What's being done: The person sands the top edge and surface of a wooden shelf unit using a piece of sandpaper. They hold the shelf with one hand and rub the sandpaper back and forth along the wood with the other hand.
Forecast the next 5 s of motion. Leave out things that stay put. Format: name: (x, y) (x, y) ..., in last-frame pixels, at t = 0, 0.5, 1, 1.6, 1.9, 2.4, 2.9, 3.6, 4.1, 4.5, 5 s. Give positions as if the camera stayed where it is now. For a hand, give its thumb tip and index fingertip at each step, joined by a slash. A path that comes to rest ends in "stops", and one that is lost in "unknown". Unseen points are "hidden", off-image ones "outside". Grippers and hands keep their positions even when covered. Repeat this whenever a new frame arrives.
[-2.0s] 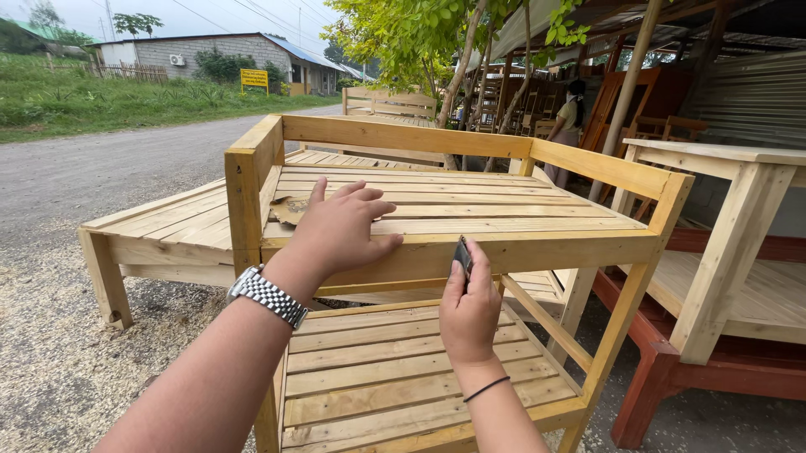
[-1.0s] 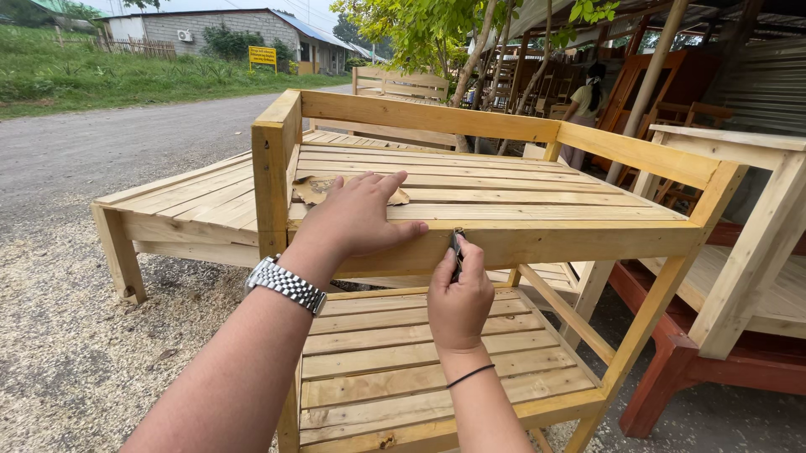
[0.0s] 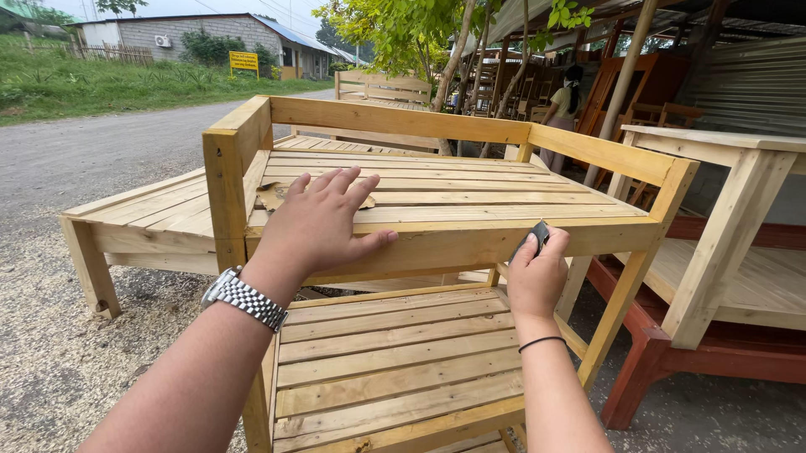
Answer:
small dark folded sandpaper: (534, 239) (560, 238) (535, 234) (560, 231) (461, 237) (605, 259) (457, 221) (569, 216) (548, 216) (473, 224) (462, 220)
left hand: (396, 235)/(370, 172) (380, 245)/(373, 187) (376, 275)/(414, 229) (373, 275)/(413, 229) (373, 269)/(412, 227) (413, 253)/(395, 222) (424, 249)/(411, 198) (426, 251)/(406, 219) (394, 296)/(410, 212) stops
right hand: (525, 230)/(536, 224) (546, 231)/(564, 218) (529, 240)/(531, 209) (562, 238)/(561, 213) (468, 256)/(463, 224) (627, 255)/(615, 243) (464, 231)/(467, 214) (571, 220)/(569, 213) (547, 220)/(550, 211) (491, 241)/(489, 228) (473, 242)/(477, 223)

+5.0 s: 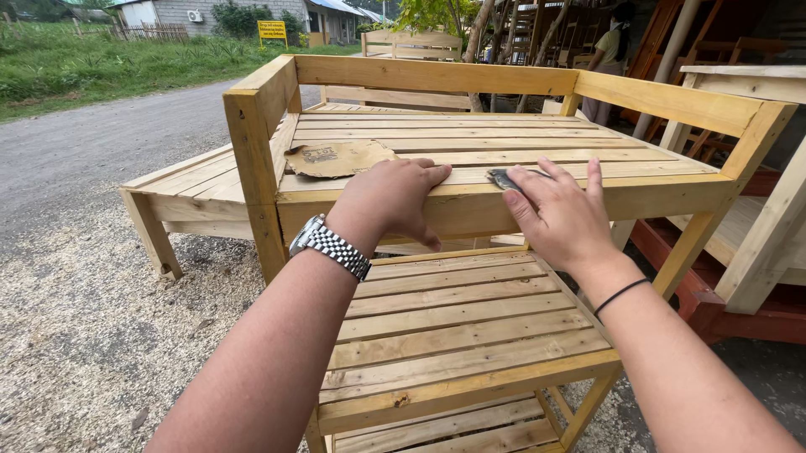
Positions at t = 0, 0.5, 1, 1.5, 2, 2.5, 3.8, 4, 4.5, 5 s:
small dark folded sandpaper: (502, 179) (512, 177) (479, 175) (456, 173) (482, 176) (500, 170) (498, 179) (533, 183) (346, 186) (357, 182)
torn tan sandpaper sheet: (339, 159) (339, 159) (339, 159) (354, 155) (393, 170) (354, 168) (443, 160) (492, 162) (545, 156) (545, 156)
left hand: (432, 252)/(449, 169) (456, 235)/(445, 169) (463, 186)/(441, 153) (398, 167)/(362, 181) (414, 199)/(399, 176) (407, 202)/(353, 201) (512, 207)/(450, 188) (528, 172)/(476, 118) (291, 100)/(300, 95) (290, 91)/(312, 94)
right hand: (515, 201)/(519, 182) (527, 193)/(530, 181) (496, 180)/(497, 176) (471, 186)/(473, 179) (503, 188)/(501, 182) (507, 180)/(513, 175) (522, 199)/(504, 180) (559, 190)/(538, 180) (378, 190)/(365, 167) (331, 200)/(372, 175)

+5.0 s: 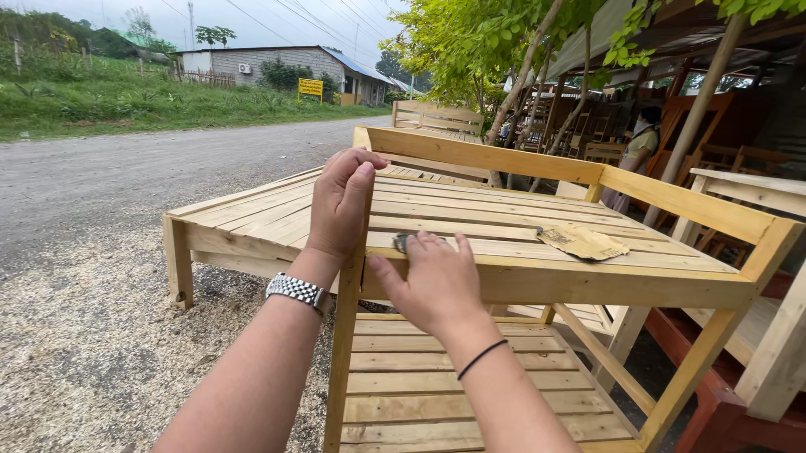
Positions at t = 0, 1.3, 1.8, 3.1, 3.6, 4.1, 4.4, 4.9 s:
small dark folded sandpaper: (403, 243) (462, 243) (486, 238) hidden hidden (374, 231) (465, 231) (467, 230)
left hand: (367, 164)/(381, 167) (369, 167)/(379, 167) (367, 167)/(381, 165) (378, 208)/(373, 187) (381, 209)/(375, 188) (347, 203)/(367, 186) (355, 205)/(376, 188) (367, 201)/(382, 186)
right hand: (381, 256)/(414, 238) (442, 247)/(461, 245) (472, 237)/(481, 249) (391, 241)/(394, 246) (388, 243)/(381, 248) (398, 246)/(381, 243) (474, 242)/(472, 260) (470, 239)/(475, 257)

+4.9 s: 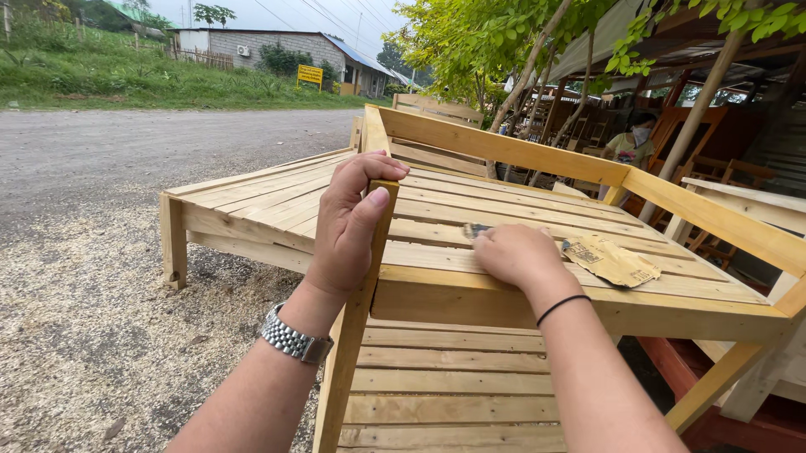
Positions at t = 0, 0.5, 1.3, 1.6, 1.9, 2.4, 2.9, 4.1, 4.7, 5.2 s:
small dark folded sandpaper: (477, 232) (468, 230) (417, 218) (447, 214) (439, 211) (413, 205) (415, 204) (468, 209) (476, 211) (480, 211)
left hand: (384, 194)/(399, 180) (386, 200)/(402, 183) (382, 225)/(406, 197) (375, 223)/(398, 200) (367, 209)/(391, 190) (367, 192)/(381, 180) (369, 212)/(387, 192) (374, 204)/(388, 186) (370, 196)/(381, 180) (359, 203)/(374, 184)
right hand: (481, 240)/(484, 259) (471, 232)/(475, 252) (431, 227)/(422, 221) (449, 228)/(455, 240) (443, 222)/(449, 235) (423, 210)/(427, 227) (426, 209)/(426, 221) (453, 209)/(464, 224) (460, 223)/(477, 234) (468, 212)/(479, 226)

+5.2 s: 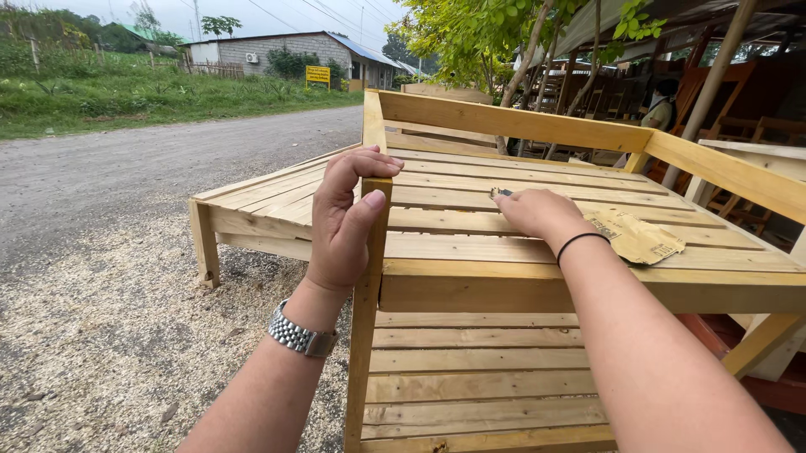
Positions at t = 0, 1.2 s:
small dark folded sandpaper: (501, 194) (427, 189)
left hand: (378, 196)/(392, 176) (366, 149)/(378, 177)
right hand: (489, 196)/(501, 210) (419, 205)/(431, 199)

